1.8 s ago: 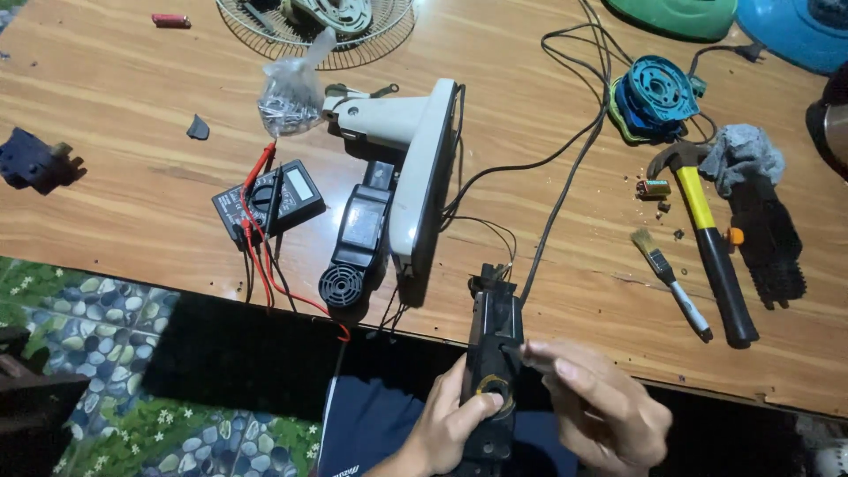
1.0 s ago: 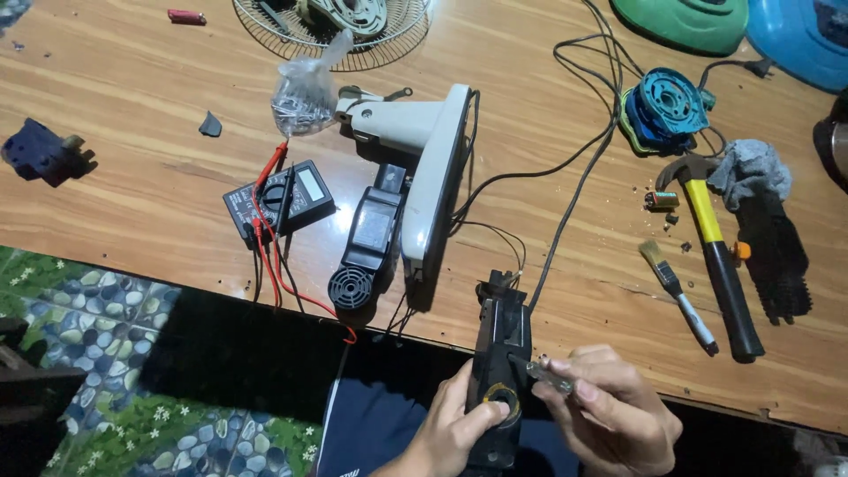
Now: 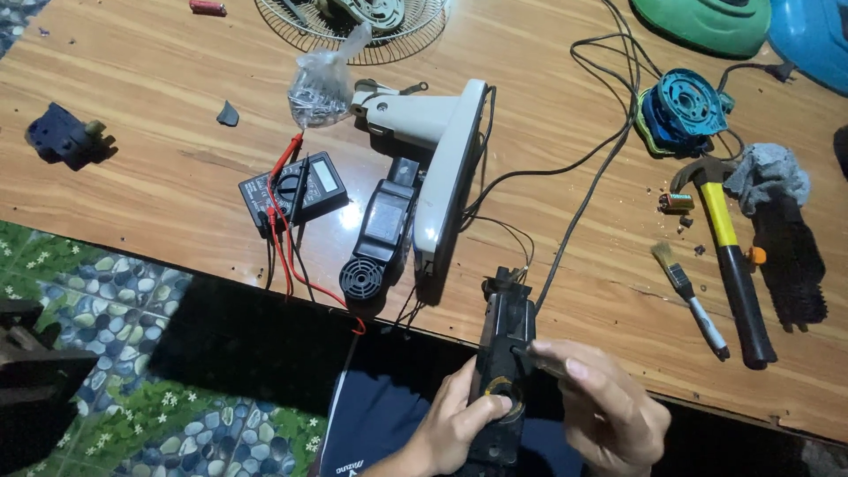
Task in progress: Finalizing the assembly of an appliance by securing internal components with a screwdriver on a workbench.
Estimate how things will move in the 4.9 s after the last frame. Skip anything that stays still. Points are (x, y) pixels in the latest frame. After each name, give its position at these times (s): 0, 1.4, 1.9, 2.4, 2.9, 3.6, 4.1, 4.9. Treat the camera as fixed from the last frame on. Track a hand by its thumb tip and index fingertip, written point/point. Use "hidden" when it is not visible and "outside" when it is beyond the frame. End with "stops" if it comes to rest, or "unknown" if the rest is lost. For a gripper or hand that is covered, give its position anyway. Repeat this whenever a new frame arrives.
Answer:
right hand: (561, 383)/(570, 365) (540, 385)/(557, 373) (569, 392)/(576, 381) (561, 396)/(578, 383) (563, 381)/(580, 368) (592, 389)/(593, 374) (557, 391)/(556, 383) (552, 391)/(584, 387)

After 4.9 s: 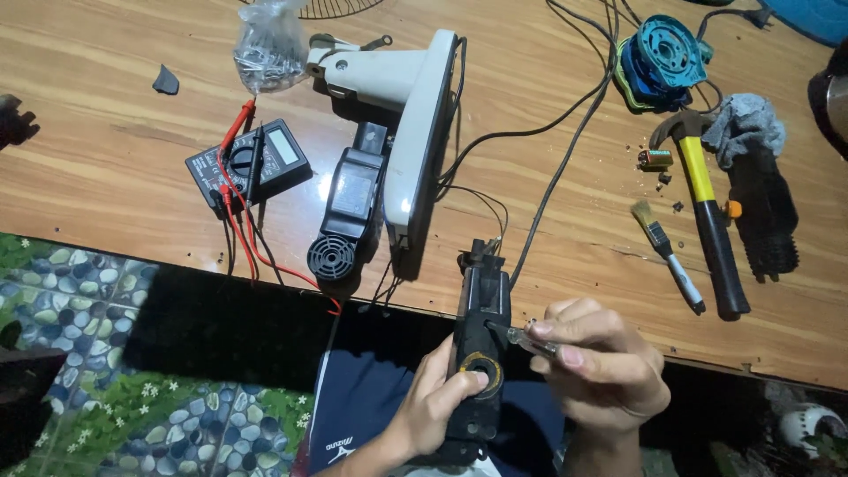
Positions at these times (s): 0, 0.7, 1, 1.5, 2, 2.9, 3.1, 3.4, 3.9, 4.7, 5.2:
black plastic appliance housing with yellow ring: (481, 348) (482, 347) (479, 345) (484, 343) (494, 339) (479, 333) (474, 324) (476, 332) (468, 330) stops
clear-handled screwdriver: (533, 343) (540, 338) (532, 335) (590, 375) (542, 417) (524, 431) (516, 414) (522, 429) (512, 417) (605, 475) (549, 457)
left hand: (482, 372)/(483, 370) (480, 374)/(480, 370) (479, 369)/(478, 366) (469, 348)/(488, 334) (453, 336)/(493, 343) (437, 325)/(475, 329) (433, 322)/(472, 331) (436, 323)/(483, 331) (459, 345)/(478, 348) (476, 354)/(477, 358) (474, 355)/(478, 356)
right hand: (532, 362)/(565, 357) (535, 356)/(565, 350) (531, 354)/(566, 347) (557, 386)/(583, 340) (484, 417)/(530, 380) (463, 414)/(510, 389) (456, 411)/(511, 379) (461, 414)/(511, 390) (447, 420)/(503, 382) outside/(668, 448) outside/(595, 456)

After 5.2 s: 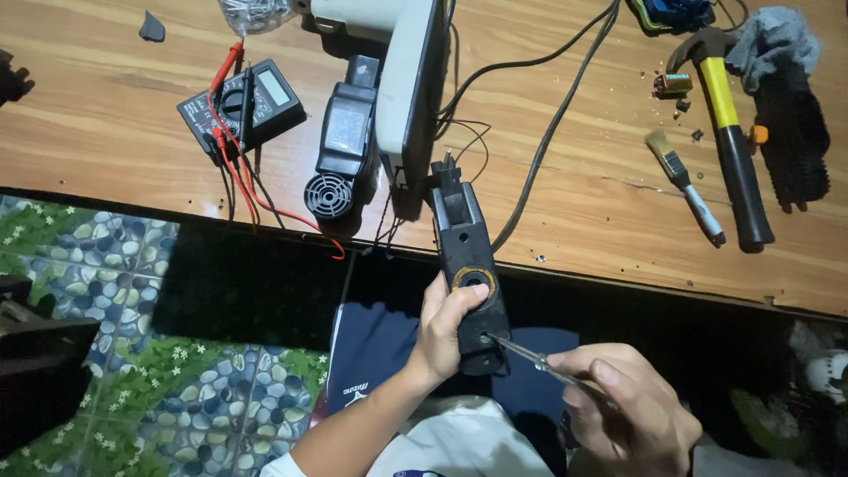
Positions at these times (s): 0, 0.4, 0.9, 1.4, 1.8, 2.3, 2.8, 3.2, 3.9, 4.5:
clear-handled screwdriver: (554, 370) (542, 372) (536, 356) (526, 346) (518, 350) (519, 355) (526, 362) (518, 356) (515, 368) (541, 358)
right hand: (573, 394)/(600, 363) (558, 401)/(563, 353) (534, 369)/(547, 326) (524, 355)/(538, 329) (528, 380)/(520, 353) (557, 378)/(535, 356) (533, 388)/(549, 358) (553, 371)/(533, 362) (533, 390)/(526, 379) (523, 373)/(576, 361)

